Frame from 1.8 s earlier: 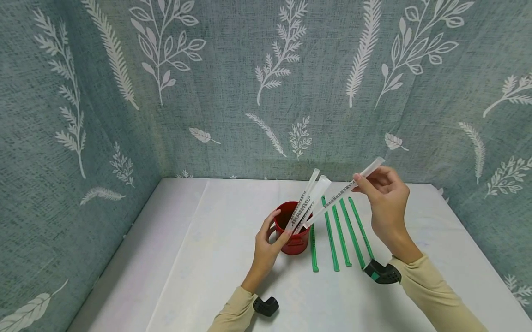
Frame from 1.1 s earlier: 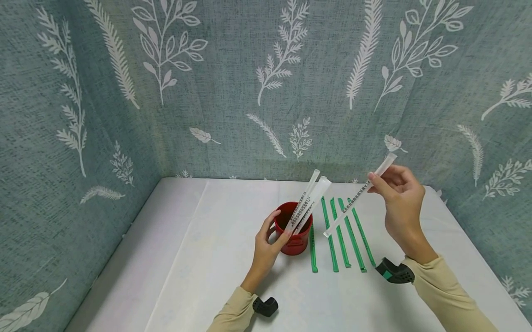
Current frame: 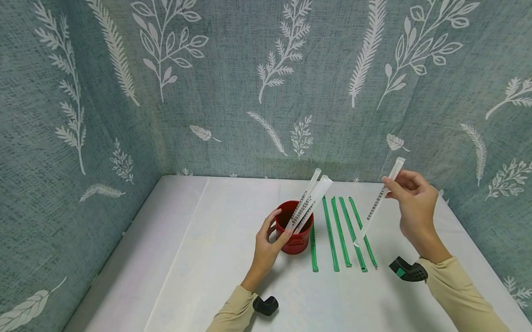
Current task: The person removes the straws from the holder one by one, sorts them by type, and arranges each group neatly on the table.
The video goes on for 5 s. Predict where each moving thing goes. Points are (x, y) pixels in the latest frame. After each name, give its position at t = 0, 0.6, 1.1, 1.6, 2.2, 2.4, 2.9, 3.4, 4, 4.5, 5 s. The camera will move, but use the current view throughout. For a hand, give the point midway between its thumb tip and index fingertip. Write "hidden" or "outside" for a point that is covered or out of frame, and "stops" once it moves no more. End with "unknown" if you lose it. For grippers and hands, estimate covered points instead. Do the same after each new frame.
white paper-wrapped straw: (379, 201) (388, 204) (390, 207) (391, 208) (387, 208) (386, 208) (383, 210) (378, 213) (373, 216) (372, 220) (373, 228)
right hand: (379, 176) (385, 176) (383, 178) (382, 177) (381, 179) (381, 178) (374, 179) (366, 184) (360, 191) (358, 195) (357, 203)

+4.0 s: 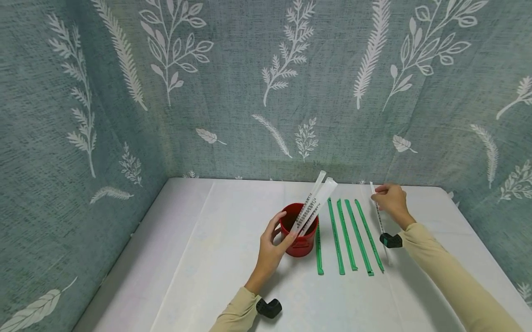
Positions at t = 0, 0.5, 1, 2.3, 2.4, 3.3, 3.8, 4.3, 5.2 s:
white paper-wrapped straw: (379, 219) (378, 223) (380, 231) stops
right hand: (366, 193) (364, 197) (363, 205) (361, 201) (360, 200) (353, 194) (344, 195) (332, 194) (316, 199)

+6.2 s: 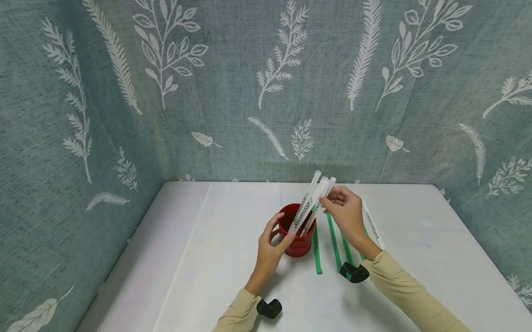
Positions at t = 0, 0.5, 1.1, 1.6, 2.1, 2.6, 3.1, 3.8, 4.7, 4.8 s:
white paper-wrapped straw with green logo: (318, 207) (323, 203) (329, 197) (342, 188) (359, 186) (375, 194) (380, 205) (390, 216) (387, 227) (386, 227)
right hand: (315, 195) (321, 189) (332, 177) (346, 167) (360, 164) (373, 168) (378, 177) (378, 184) (371, 197) (371, 198)

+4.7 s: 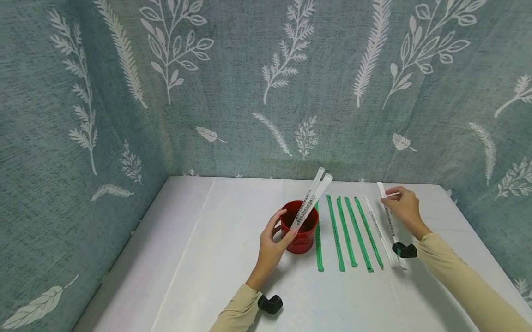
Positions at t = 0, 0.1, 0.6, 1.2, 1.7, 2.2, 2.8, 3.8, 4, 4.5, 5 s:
right hand: (376, 196) (376, 197) (373, 205) (372, 209) (372, 208) (377, 198) (372, 192) (346, 186) (341, 186) (334, 186) (325, 187)

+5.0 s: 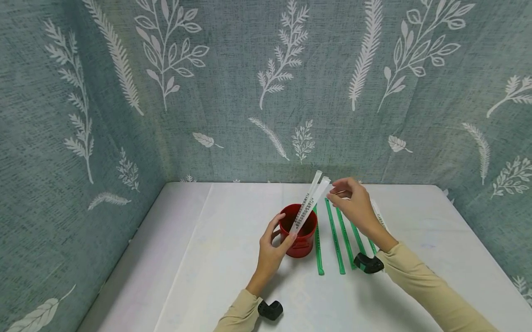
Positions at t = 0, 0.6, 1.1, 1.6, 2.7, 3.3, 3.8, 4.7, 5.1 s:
white paper-wrapped straw: (311, 207) (311, 207) (310, 206) (314, 205) (320, 199) (333, 190) (347, 185) (374, 190) (378, 193)
right hand: (323, 189) (314, 188) (310, 189) (314, 188) (325, 176) (340, 166) (354, 160) (372, 160) (376, 163)

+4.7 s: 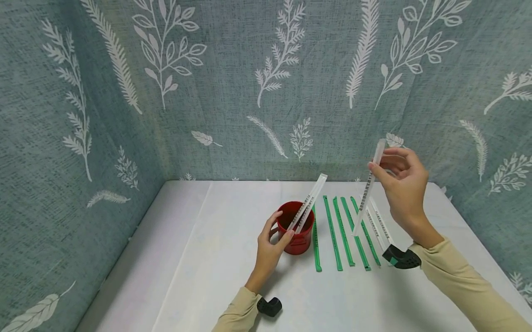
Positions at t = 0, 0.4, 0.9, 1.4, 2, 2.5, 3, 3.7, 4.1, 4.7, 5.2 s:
white paper-wrapped straw: (369, 187) (374, 190) (381, 193) (391, 197) (400, 201) (406, 205) (405, 210) (399, 216) (397, 218) (395, 224) (393, 229)
right hand: (368, 158) (372, 160) (377, 164) (386, 167) (395, 170) (399, 175) (396, 179) (387, 185) (381, 189) (377, 197) (374, 205)

